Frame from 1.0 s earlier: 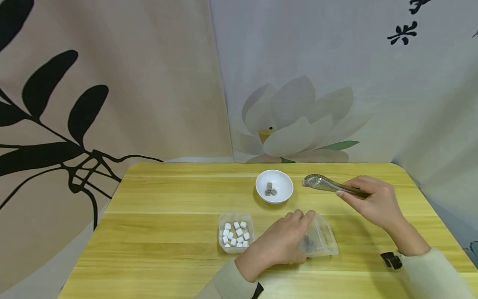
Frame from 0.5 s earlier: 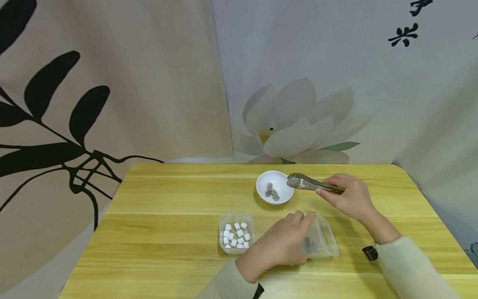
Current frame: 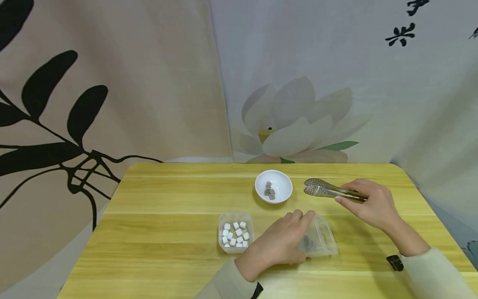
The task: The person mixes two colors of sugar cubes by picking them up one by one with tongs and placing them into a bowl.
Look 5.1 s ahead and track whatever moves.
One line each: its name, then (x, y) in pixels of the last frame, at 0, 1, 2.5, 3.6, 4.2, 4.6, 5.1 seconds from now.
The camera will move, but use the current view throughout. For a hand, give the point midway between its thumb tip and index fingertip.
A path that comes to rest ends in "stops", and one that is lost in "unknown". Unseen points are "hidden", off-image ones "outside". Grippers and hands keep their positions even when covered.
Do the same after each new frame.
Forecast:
metal tongs: (334, 191) (349, 224) (338, 227) (354, 211) (328, 187) (314, 185) (331, 191)
brown sugar cube: hidden hidden hidden (322, 210) (298, 186) (277, 192) (277, 192)
right hand: (334, 195) (348, 226) (337, 229) (357, 216) (330, 192) (317, 188) (333, 195)

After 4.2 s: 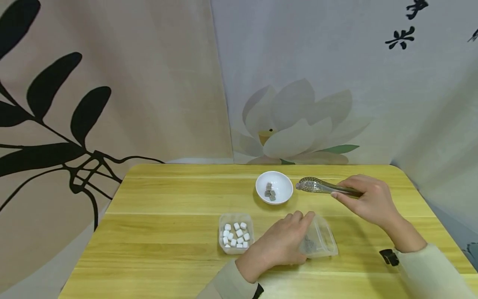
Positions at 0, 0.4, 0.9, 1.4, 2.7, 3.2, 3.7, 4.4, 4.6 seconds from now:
metal tongs: (328, 188) (315, 186) (331, 192) (349, 203) (340, 227) (332, 229) (335, 227) (357, 214) (354, 205)
brown sugar cube: (299, 186) (277, 192) stops
brown sugar cube: hidden hidden hidden hidden hidden hidden hidden (325, 211) (322, 202)
right hand: (330, 192) (317, 189) (333, 196) (349, 207) (339, 228) (331, 229) (337, 228) (360, 220) (355, 210)

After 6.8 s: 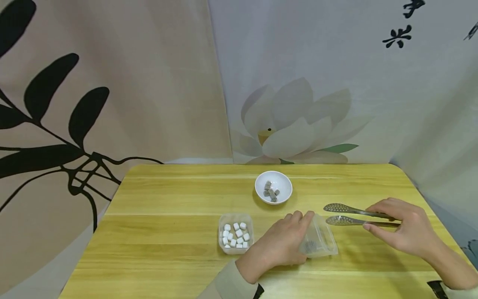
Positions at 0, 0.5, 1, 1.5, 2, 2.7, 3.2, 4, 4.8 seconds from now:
metal tongs: (358, 217) (349, 226) (337, 231) (333, 233) (332, 231) (344, 224) (358, 216) (312, 179) (345, 202)
brown sugar cube: hidden hidden hidden hidden hidden hidden (325, 217) (286, 180) (276, 190)
right hand: (361, 221) (350, 228) (340, 233) (336, 232) (334, 232) (344, 227) (356, 221) (315, 183) (347, 206)

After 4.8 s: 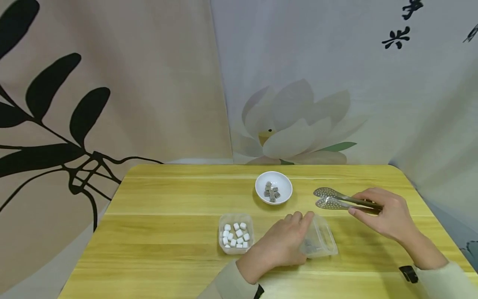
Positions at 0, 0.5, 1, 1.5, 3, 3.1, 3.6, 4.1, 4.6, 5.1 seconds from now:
metal tongs: (345, 202) (355, 222) (341, 229) (334, 232) (330, 233) (330, 233) (345, 226) (359, 214) (331, 185) (308, 184)
brown sugar cube: hidden hidden hidden hidden hidden hidden hidden (327, 213) (302, 183) (277, 196)
right hand: (347, 206) (355, 225) (342, 229) (336, 232) (335, 234) (334, 233) (346, 229) (358, 219) (333, 191) (311, 188)

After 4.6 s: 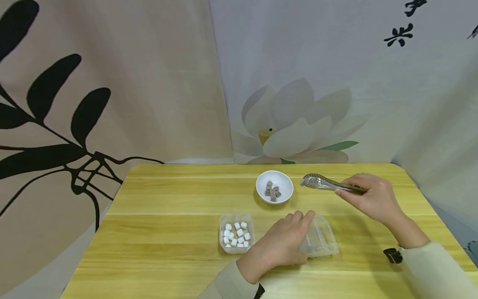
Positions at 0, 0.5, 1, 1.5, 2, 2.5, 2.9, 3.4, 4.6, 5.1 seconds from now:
metal tongs: (332, 185) (309, 184) (341, 191) (366, 207) (358, 227) (345, 234) (339, 237) (343, 233) (353, 195) (313, 179)
brown sugar cube: (302, 183) (277, 196) (277, 196) (277, 196) (277, 196) (277, 196) (277, 196) (277, 196) (277, 196) hidden
brown sugar cube: hidden hidden hidden hidden hidden hidden hidden hidden (320, 193) (286, 179)
right hand: (334, 191) (312, 188) (342, 196) (368, 211) (360, 229) (349, 234) (342, 237) (346, 235) (356, 200) (316, 183)

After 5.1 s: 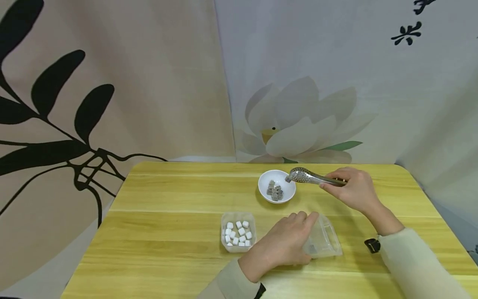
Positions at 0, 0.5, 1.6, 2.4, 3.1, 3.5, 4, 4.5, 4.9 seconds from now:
metal tongs: (316, 179) (333, 187) (356, 230) (341, 234) (337, 233) (341, 231) (359, 227) (361, 209) (336, 186)
brown sugar cube: (288, 179) (284, 188) stops
brown sugar cube: hidden hidden hidden hidden hidden hidden (328, 228) (328, 208) (307, 185)
right hand: (319, 183) (335, 191) (358, 233) (344, 236) (337, 234) (342, 233) (361, 231) (364, 215) (336, 191)

